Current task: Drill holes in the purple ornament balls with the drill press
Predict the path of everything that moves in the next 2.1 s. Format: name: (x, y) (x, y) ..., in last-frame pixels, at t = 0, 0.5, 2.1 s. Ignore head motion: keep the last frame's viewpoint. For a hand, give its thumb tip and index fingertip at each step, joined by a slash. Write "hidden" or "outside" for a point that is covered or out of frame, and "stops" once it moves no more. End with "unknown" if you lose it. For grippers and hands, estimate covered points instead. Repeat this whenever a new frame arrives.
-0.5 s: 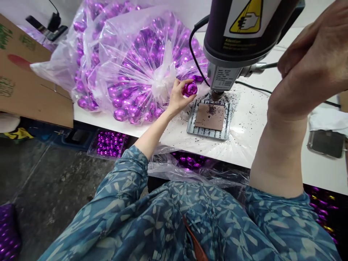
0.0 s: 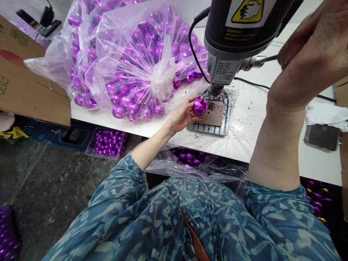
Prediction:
purple ornament ball: (200, 107) (199, 105) (211, 110)
left hand: (197, 101)/(199, 99) (197, 99)/(196, 97) (212, 115)/(208, 104)

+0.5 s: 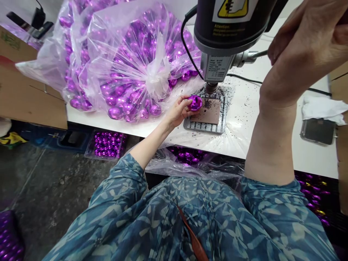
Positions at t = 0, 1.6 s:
purple ornament ball: (195, 104) (207, 107)
left hand: (193, 97)/(192, 95) (208, 113)/(204, 102)

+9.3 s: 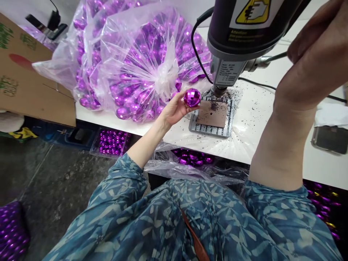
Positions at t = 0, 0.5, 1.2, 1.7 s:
drill press feed lever: hidden (278, 58) (273, 64) (267, 71)
purple ornament ball: (192, 98) (209, 105) (213, 110) (213, 110)
left hand: (190, 91)/(194, 90) (212, 108)/(205, 100) (216, 116)/(211, 105) (214, 117)/(211, 105)

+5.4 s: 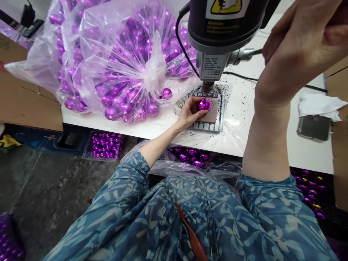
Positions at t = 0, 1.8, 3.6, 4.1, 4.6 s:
drill press feed lever: (257, 52) hidden (259, 49) (254, 57) (250, 62)
purple ornament ball: (205, 106) (197, 130) hidden hidden hidden
purple ornament ball: (166, 94) (166, 94) (202, 104) stops
left hand: (205, 113)/(203, 100) (204, 138)/(200, 130) (207, 110)/(198, 100) (205, 114)/(203, 100) (205, 114)/(202, 99)

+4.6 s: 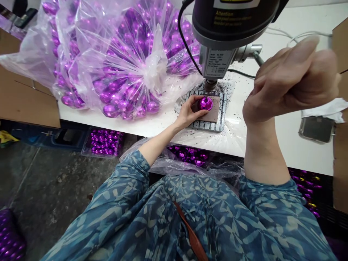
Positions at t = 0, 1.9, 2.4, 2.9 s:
purple ornament ball: hidden (187, 68) (183, 84) (201, 100)
left hand: (207, 113)/(204, 98) (191, 74)/(190, 67) (180, 82)/(183, 72) (203, 106)/(199, 93)

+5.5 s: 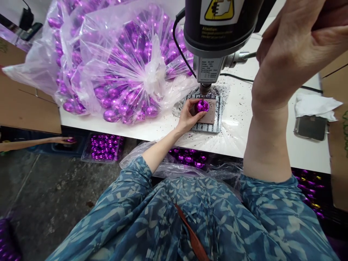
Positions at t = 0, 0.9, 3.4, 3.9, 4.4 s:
drill press feed lever: (252, 55) (247, 66) (255, 47) (254, 50) (254, 52)
purple ornament ball: hidden hidden (178, 81) (185, 100) (190, 105)
left hand: (205, 113)/(200, 101) (205, 114)/(200, 101) (173, 75)/(175, 74) (182, 91)/(187, 95) (192, 103)/(191, 99)

